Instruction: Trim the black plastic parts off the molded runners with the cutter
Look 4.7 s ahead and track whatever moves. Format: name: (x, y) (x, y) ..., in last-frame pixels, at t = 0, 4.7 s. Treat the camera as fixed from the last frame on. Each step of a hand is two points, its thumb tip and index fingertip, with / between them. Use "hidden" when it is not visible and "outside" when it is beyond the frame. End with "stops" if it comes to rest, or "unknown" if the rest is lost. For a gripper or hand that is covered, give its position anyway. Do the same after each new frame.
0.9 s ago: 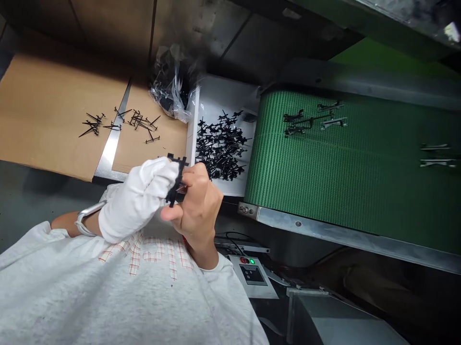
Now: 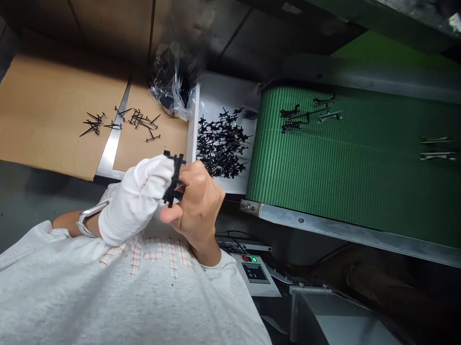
black plastic part: (174, 178) (175, 187)
cutter knife: (181, 188) (194, 204)
right hand: (154, 208)/(170, 189) (176, 208)/(183, 208)

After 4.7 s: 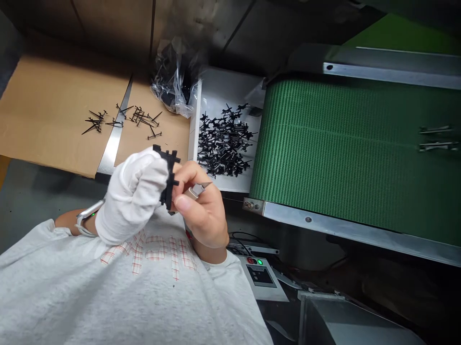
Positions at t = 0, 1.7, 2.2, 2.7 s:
cutter knife: (189, 195) (205, 190) (210, 188) (188, 196)
right hand: (170, 198)/(178, 199) (175, 185)/(173, 188) (190, 176)/(173, 180) (188, 203)/(175, 193)

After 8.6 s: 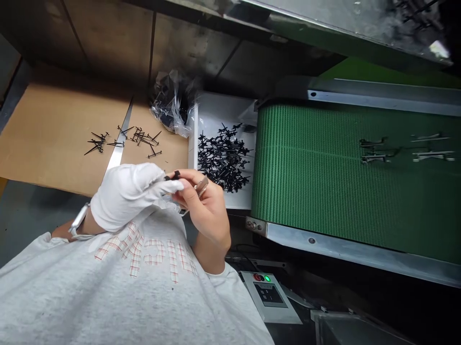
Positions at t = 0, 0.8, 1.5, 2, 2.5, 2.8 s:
black plastic part: (174, 177) (173, 175) (175, 180) (167, 177) (164, 177) (161, 180)
cutter knife: (195, 192) (185, 188) (185, 189) (179, 185) (175, 188) hidden
right hand: (176, 181)/(166, 183) (168, 179)/(164, 176) (167, 180)/(158, 180) (178, 187)/(167, 156) (166, 193)/(159, 162) (164, 197)/(156, 167)

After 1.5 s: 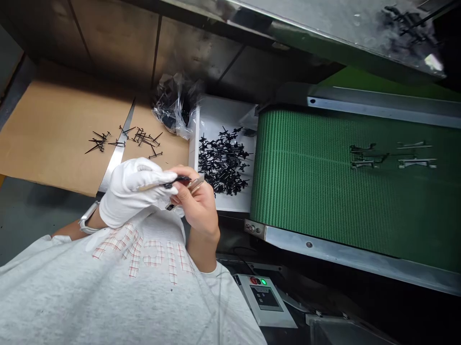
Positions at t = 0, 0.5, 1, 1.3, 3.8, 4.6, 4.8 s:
black plastic part: (178, 181) (170, 178) (167, 178) (164, 181) (170, 182) (167, 189) (167, 192)
cutter knife: (188, 190) (182, 186) (178, 189) hidden (194, 206) (193, 196) (186, 198)
right hand: (170, 181)/(161, 180) (181, 187)/(171, 156) (169, 194)/(164, 163) (167, 198)/(160, 167) (166, 201)/(168, 173) (185, 198)/(169, 170) (184, 203)/(171, 168)

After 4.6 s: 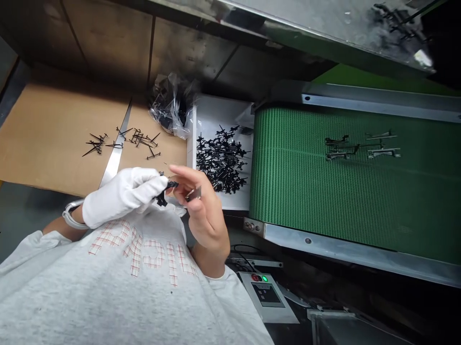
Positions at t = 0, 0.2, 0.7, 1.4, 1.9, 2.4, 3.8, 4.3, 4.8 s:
black plastic part: (166, 190) (165, 194) (166, 196) (165, 198) (162, 199) (160, 198) (156, 200) (155, 191) (156, 191)
cutter knife: (192, 196) (185, 199) (184, 200) (192, 203) (186, 203) (185, 204) (188, 202) (183, 212) (177, 211)
left hand: (168, 178)/(150, 197) (170, 182)/(149, 200) (172, 185)/(156, 204) (167, 189)/(148, 207) (165, 189)/(146, 206) (161, 188)/(146, 206) (160, 188)/(140, 206) (158, 177)/(137, 197) (159, 177)/(136, 197)
right hand: (184, 199)/(167, 171) (183, 204)/(169, 169) (178, 203)/(160, 179) (180, 194)/(168, 172) (171, 201)/(159, 184) (169, 206)/(162, 187) (170, 202)/(166, 186) (163, 216)/(164, 200) (158, 214)/(156, 207)

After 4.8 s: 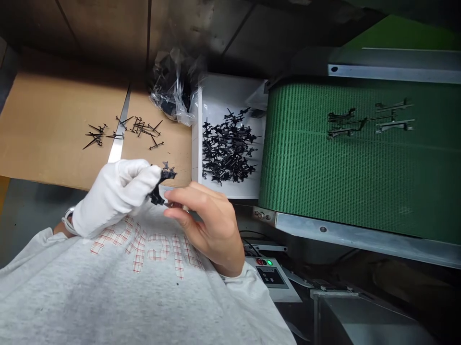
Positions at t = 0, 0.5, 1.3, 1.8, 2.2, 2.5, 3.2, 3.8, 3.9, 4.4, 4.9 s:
black plastic part: (159, 185) (163, 182) (163, 181) (165, 179) (165, 169) (165, 167) (167, 169) (165, 173) (166, 174) (165, 177) (162, 176)
cutter knife: (183, 207) (183, 204) (185, 198) (185, 199) (188, 198) (190, 194) (202, 194) (191, 198) (189, 198) stops
left hand: (162, 170)/(137, 193) (165, 170)/(145, 192) (166, 168)/(144, 189) (174, 167)/(147, 188) (180, 167)/(150, 182) (177, 175)/(159, 181) (190, 174)/(161, 180) (179, 176)/(156, 183) (177, 178)/(155, 187) (177, 183)/(150, 197) (170, 180)/(145, 191)
right hand: (163, 210)/(160, 203) (161, 208)/(161, 196) (164, 201)/(165, 193) (162, 204)/(165, 195) (167, 202)/(165, 194) (174, 201)/(170, 189) (161, 190)/(170, 187) (171, 206)/(160, 184) (169, 204)/(160, 187) (169, 201)/(158, 199) (162, 206)/(156, 200)

